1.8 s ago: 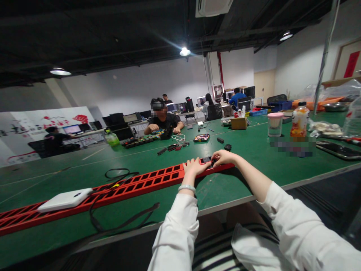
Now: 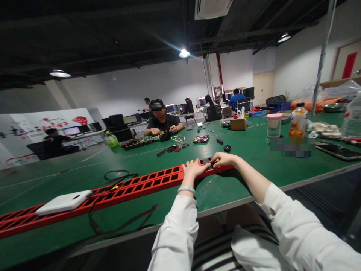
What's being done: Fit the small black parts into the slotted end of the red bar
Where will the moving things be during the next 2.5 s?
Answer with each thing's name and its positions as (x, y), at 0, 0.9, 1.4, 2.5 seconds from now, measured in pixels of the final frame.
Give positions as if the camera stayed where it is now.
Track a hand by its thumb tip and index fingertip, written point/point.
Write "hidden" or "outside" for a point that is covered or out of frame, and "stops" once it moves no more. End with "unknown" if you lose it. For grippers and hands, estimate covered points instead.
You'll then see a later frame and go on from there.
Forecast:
right hand: (214, 168)/(211, 165) (212, 170)/(209, 166) (222, 144)/(222, 148) (228, 149)/(228, 151)

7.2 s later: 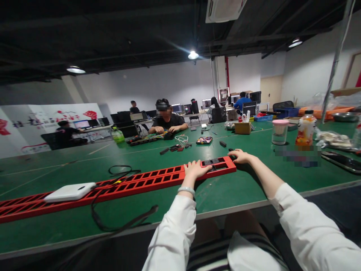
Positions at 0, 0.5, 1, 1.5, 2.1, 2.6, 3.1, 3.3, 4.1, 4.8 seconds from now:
small black plastic part: (232, 155) (231, 150) (216, 162) (217, 164) stops
small black plastic part: (236, 157) (236, 157) (236, 157) (236, 157) (236, 157) (236, 157) (236, 157) (236, 157) (234, 157) (227, 154)

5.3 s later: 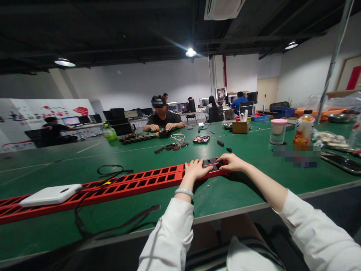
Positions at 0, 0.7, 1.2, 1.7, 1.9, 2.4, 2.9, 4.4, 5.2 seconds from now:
small black plastic part: (229, 150) (229, 150) (229, 150) (229, 150) (229, 150) hidden hidden (222, 159) (223, 161)
right hand: (221, 169)/(217, 162) (220, 170)/(215, 163) (219, 170)/(214, 165) (218, 169)/(213, 166) (218, 167)/(215, 167) (222, 158)/(218, 157) (228, 155)/(226, 151) (225, 165)/(220, 158) (223, 169)/(218, 162)

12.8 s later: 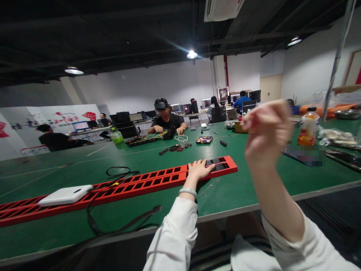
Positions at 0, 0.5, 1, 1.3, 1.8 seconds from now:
left hand: (213, 164)/(207, 159) (197, 158)/(196, 156) (200, 160)/(200, 162) stops

